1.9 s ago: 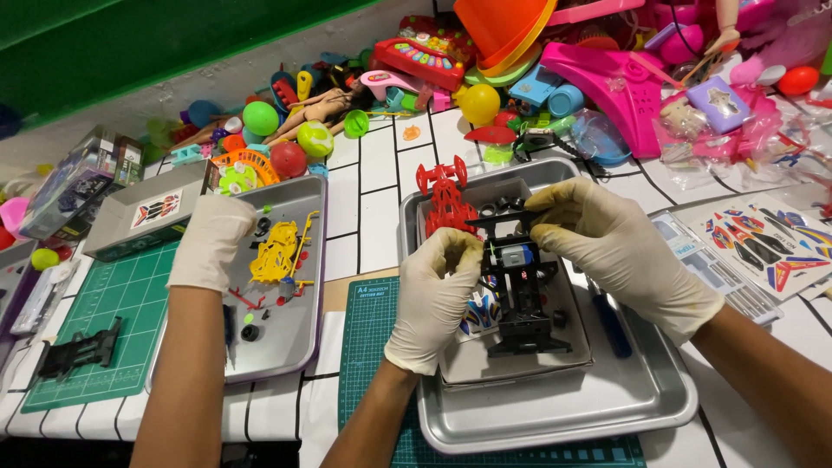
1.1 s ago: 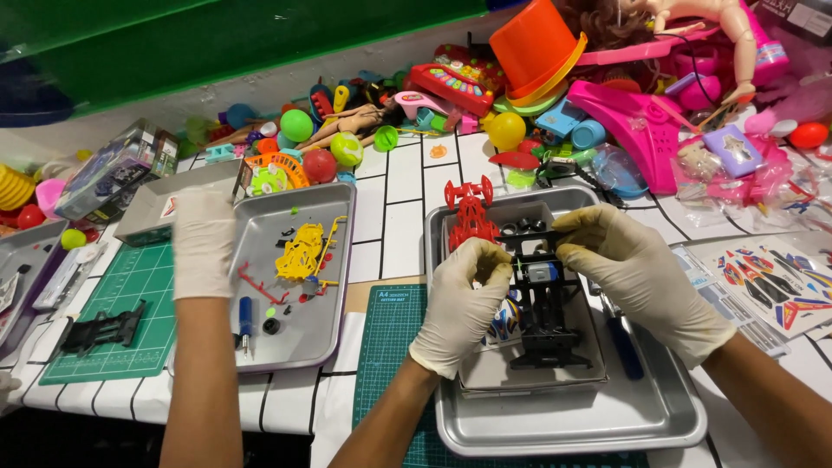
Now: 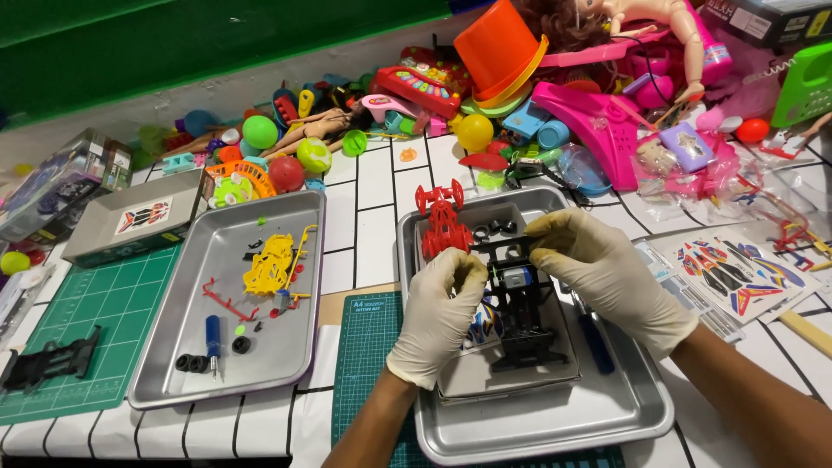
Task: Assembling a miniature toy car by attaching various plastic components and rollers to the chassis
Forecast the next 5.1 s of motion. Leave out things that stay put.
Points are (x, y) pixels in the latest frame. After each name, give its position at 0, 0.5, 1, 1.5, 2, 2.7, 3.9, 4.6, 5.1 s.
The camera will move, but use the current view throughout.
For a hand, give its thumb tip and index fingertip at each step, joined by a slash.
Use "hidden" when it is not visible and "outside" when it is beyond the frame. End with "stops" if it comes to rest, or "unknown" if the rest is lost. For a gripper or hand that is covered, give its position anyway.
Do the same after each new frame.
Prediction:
black toy car chassis: (519, 300) (516, 301) (516, 295) (508, 294) (507, 291) (507, 287) (500, 286) stops
left hand: (484, 269)/(486, 275) (484, 270)/(484, 269) (482, 269)/(484, 269) (477, 271)/(477, 264) (477, 264)/(479, 266) (476, 265)/(477, 263) (482, 271)/(475, 242) (482, 270)/(474, 247) (483, 271)/(471, 249)
right hand: (527, 258)/(527, 228) (522, 255)/(517, 236) (522, 254)/(514, 228) (519, 265)/(507, 238) (522, 263)/(522, 240) (524, 256)/(523, 252) (528, 255)/(522, 246) (529, 251)/(523, 248) (527, 261)/(525, 252)

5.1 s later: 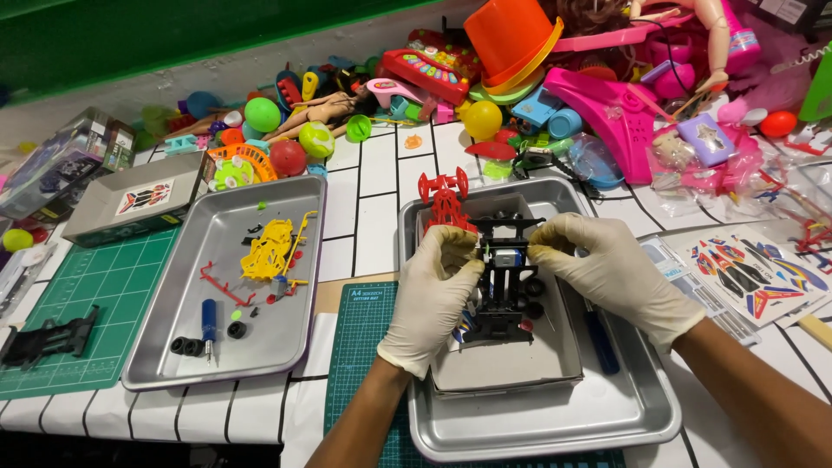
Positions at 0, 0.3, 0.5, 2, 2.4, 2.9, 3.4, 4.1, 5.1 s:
black toy car chassis: (502, 278) (502, 278) (502, 280) (504, 281) (504, 287) (502, 287) (504, 283) (449, 246) (456, 257)
left hand: (486, 262)/(475, 238) (485, 263)/(476, 237) (486, 264)/(478, 237) (484, 265)/(478, 237) (488, 262)/(478, 239) (489, 257)/(481, 241) (492, 271)/(481, 232) (432, 237)/(421, 209) (440, 264)/(431, 201)
right hand: (533, 253)/(531, 243) (533, 251)/(533, 250) (531, 252)/(532, 246) (531, 246)/(537, 246) (528, 250)/(536, 249) (530, 252)/(534, 251) (531, 252)/(533, 248) (535, 291)/(528, 280) (537, 295)/(526, 279)

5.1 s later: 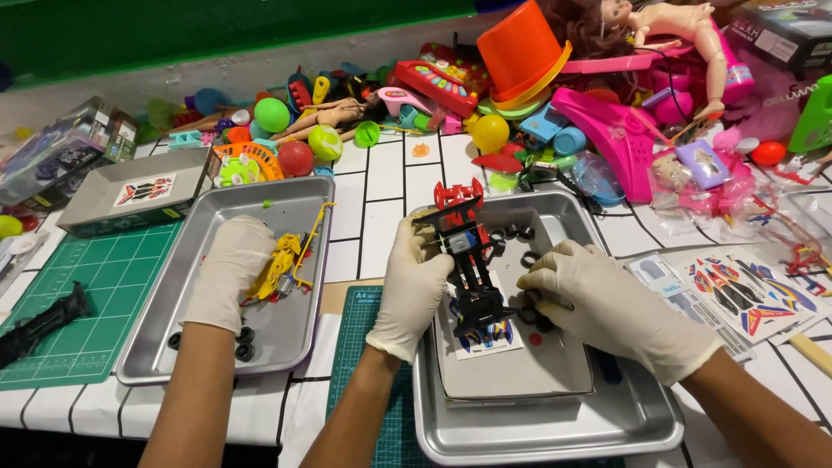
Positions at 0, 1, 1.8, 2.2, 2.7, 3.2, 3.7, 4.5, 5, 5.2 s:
black toy car chassis: (468, 264) (440, 244) (457, 255) (457, 251) (463, 253) (462, 253) (462, 253) (464, 252) (471, 260) (475, 264)
small black wheel: hidden hidden hidden (502, 221) (502, 224) (501, 224) (499, 224) (502, 223) (515, 234) (524, 243)
left hand: (452, 270)/(445, 209) (423, 236)/(404, 205) (445, 238)/(430, 209) (438, 234)/(429, 209) (445, 236)/(437, 208) (445, 236)/(437, 208) (444, 236)/(436, 208) (447, 237)/(436, 208) (449, 239)/(444, 207) (453, 243)/(451, 212)
right hand: (542, 306)/(531, 290) (513, 263)/(517, 247) (498, 256)/(500, 233) (511, 233)/(495, 212) (507, 232)/(495, 208) (506, 234)/(492, 207) (504, 229)/(505, 208) (505, 226)/(504, 205) (521, 241)/(522, 212) (523, 252)/(516, 205)

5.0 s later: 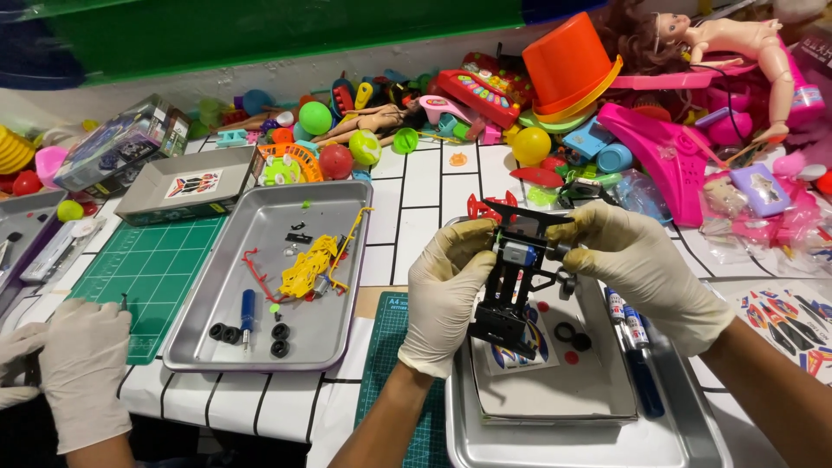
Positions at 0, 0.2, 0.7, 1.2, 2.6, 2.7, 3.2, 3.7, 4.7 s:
black toy car chassis: (512, 277) (516, 281) (530, 302) (534, 311) (540, 323) (538, 322) stops
small black wheel: (558, 254) (567, 263) (580, 301) (588, 318) (588, 330) (587, 329) (585, 329) (589, 329) (583, 321)
left hand: (493, 255)/(489, 223) (497, 259)/(497, 228) (510, 271)/(502, 222) (516, 278)/(490, 206) (523, 286)/(512, 208) (523, 287)/(511, 208) (523, 289)/(513, 210) (523, 289)/(515, 210) (518, 282)/(507, 209)
right hand: (564, 260)/(566, 231) (566, 272)/(561, 224) (583, 328)/(537, 233) (585, 351)/(516, 248) (561, 355)/(520, 271) (568, 354)/(521, 270) (566, 360)/(529, 259) (574, 364)/(524, 268) (577, 348)/(529, 226)

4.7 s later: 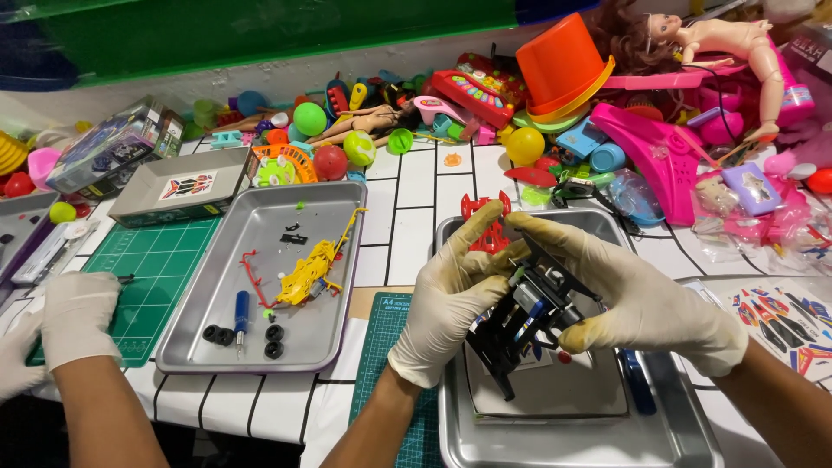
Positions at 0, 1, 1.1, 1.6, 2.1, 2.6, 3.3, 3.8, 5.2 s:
black toy car chassis: (524, 313) (510, 277) (513, 276) (528, 276) (540, 284) (616, 276) (516, 435) outside outside
small black wheel: (571, 316) (549, 261) (549, 259) hidden hidden hidden hidden hidden hidden
silver metal tray: (572, 347) (572, 347) (572, 347) (572, 347) (572, 347) (572, 347) (614, 337) stops
left hand: (507, 278)/(496, 206) (489, 254)/(480, 226) (491, 257)/(483, 227) (491, 254)/(490, 231) (495, 257)/(497, 253) (430, 321)/(416, 288) (409, 466)/(411, 450) outside/(348, 447) outside/(383, 467)
right hand: (564, 343)/(518, 222) (547, 261)/(531, 231) (549, 256)/(532, 233) (555, 243)/(547, 224) (555, 241)/(545, 226) (635, 222)/(622, 200) (475, 388)/(467, 372) (405, 435)/(403, 414) outside

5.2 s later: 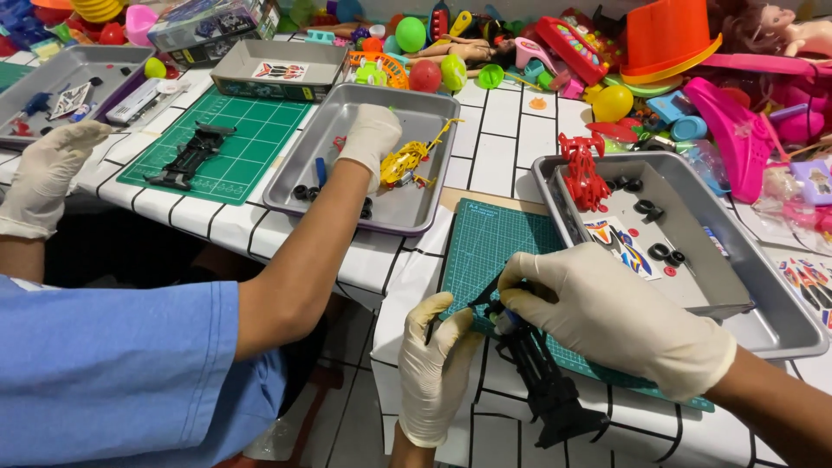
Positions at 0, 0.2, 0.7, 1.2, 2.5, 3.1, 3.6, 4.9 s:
black toy car chassis: (536, 364) (539, 362) (544, 353) (546, 358) (612, 267) (612, 259) (606, 261) (658, 212)
small black wheel: hidden hidden hidden hidden hidden (645, 220) (639, 231) (692, 230)
left hand: (473, 332)/(468, 309) (473, 334)/(467, 313) (473, 327)/(469, 318) (472, 329)/(473, 319) (585, 262)/(568, 224) (580, 246)/(569, 212) (582, 241)/(575, 204) (658, 173)/(670, 158)
right hand: (506, 298)/(507, 307) (510, 301)/(507, 305) (513, 299)/(504, 300) (515, 304)/(508, 305) (637, 225)/(636, 203) (649, 231)/(640, 207) (646, 236)/(632, 217) (687, 242)/(666, 173)

